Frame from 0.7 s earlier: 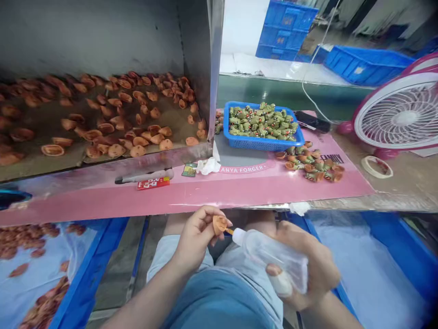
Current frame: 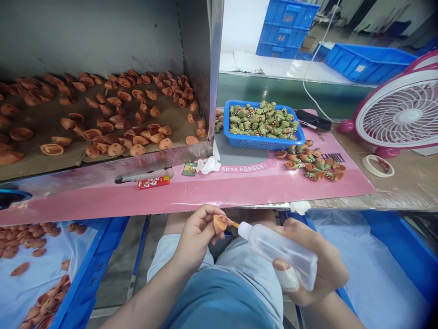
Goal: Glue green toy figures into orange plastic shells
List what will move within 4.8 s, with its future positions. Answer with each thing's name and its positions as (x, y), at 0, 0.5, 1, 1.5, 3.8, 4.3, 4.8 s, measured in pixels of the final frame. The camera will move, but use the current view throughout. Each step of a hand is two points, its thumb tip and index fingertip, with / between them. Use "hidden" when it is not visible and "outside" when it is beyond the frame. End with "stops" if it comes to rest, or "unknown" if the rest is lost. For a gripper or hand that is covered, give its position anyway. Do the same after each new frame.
clear glue bottle: (279, 251) (280, 254) (273, 253) (277, 254) (236, 170) stops
orange plastic shell: (220, 224) (219, 225) (220, 225) (220, 224) hidden hidden (201, 224)
right hand: (274, 259)/(280, 233) (276, 261)/(281, 233) (269, 260)/(274, 232) (273, 261)/(278, 232) (253, 112)/(255, 109) (272, 114)/(272, 111) (282, 130)/(280, 126)

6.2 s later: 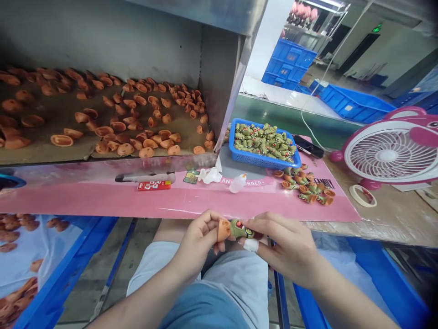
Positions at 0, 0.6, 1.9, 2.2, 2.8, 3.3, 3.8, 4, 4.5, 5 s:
left hand: (227, 228)/(226, 227) (227, 228)/(224, 227) (227, 230)/(229, 229) (227, 230)/(230, 228) (227, 232)/(232, 229) (226, 229)/(231, 224) (219, 230)/(223, 223) (221, 227)/(223, 226) (227, 233)/(225, 216) (229, 235)/(229, 218)
right hand: (252, 236)/(244, 228) (245, 236)/(232, 228) (248, 238)/(236, 230) (247, 239)/(235, 232) (249, 240)/(236, 233) (246, 234)/(233, 227) (237, 227)/(240, 229) (239, 233)/(237, 224) (238, 238)/(239, 232) (240, 240)/(240, 236)

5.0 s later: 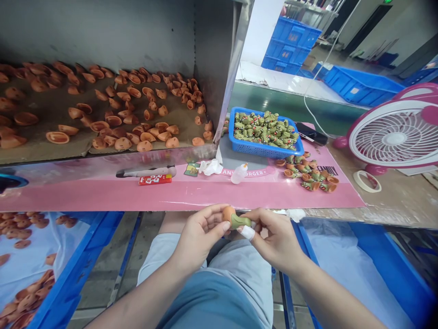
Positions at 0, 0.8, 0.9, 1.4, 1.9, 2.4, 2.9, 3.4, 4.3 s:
orange plastic shell: (229, 215) (228, 213) (229, 214) (230, 214) (230, 215) (233, 216) (232, 214) (234, 222) (232, 226)
left hand: (232, 223)/(231, 208) (230, 220)/(230, 207) (231, 220)/(231, 207) (234, 222)/(233, 208) (235, 225)/(234, 206) (236, 225)/(232, 208) (233, 220)/(231, 205) (225, 227)/(236, 214) (234, 226)/(233, 231)
right hand: (243, 229)/(242, 224) (242, 227)/(242, 223) (242, 227)/(242, 223) (243, 227)/(244, 225) (246, 232)/(243, 223) (246, 232)/(243, 224) (249, 227)/(244, 218) (252, 217)/(251, 225) (248, 230)/(246, 220)

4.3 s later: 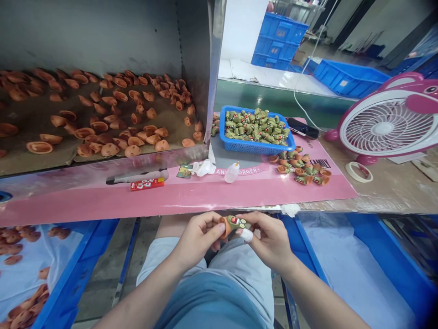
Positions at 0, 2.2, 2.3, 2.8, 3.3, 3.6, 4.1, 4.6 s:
clear glue bottle: (232, 172) (283, 221) (282, 227) (261, 249) (264, 247) (261, 248) (268, 246) (267, 246)
orange plastic shell: hidden (210, 216) (210, 217) (214, 225) stops
left hand: (226, 226)/(226, 231) (215, 212)/(213, 209) (216, 214)/(214, 211) (220, 222)/(222, 222) (217, 220)/(218, 220) stops
right hand: (240, 230)/(237, 219) (281, 227)/(278, 206) (281, 237)/(279, 213) (257, 258)/(259, 230) (260, 255)/(261, 227) (258, 255)/(259, 229) (262, 250)/(266, 224) (262, 252)/(266, 225)

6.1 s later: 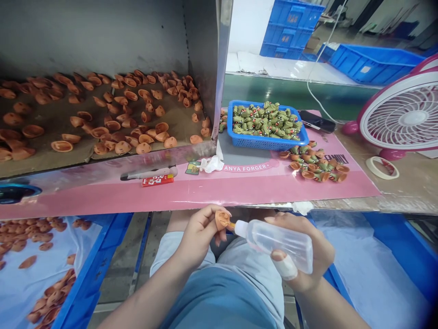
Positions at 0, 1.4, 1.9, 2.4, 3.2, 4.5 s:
clear glue bottle: (276, 243) (237, 166) stops
orange plastic shell: (222, 220) hidden hidden (213, 216) (220, 222) (217, 223)
green toy figure: hidden hidden hidden (232, 216) (227, 223) (228, 220)
right hand: (271, 248)/(272, 224) (262, 117)/(261, 113) (253, 119)/(254, 119) (240, 224)/(232, 210) (244, 231)/(228, 220) (245, 223)/(226, 217)

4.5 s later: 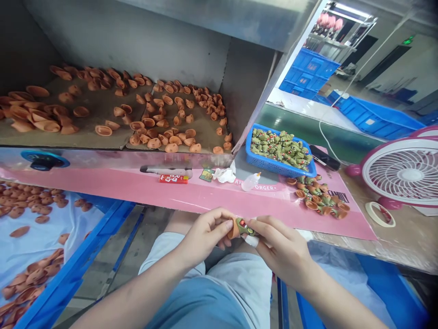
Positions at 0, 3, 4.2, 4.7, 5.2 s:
orange plastic shell: (233, 228) (219, 222) (238, 214) (235, 215) (233, 221)
green toy figure: (245, 228) (231, 225) (250, 222) (248, 223) (249, 227)
left hand: (234, 221)/(238, 224) (234, 225)/(236, 222) (237, 221)/(238, 206) (240, 227)/(239, 208) (237, 235)/(238, 215)
right hand: (260, 234)/(245, 224) (239, 226)/(230, 215) (255, 229)/(251, 219) (256, 232)/(250, 223) (250, 236)/(246, 226)

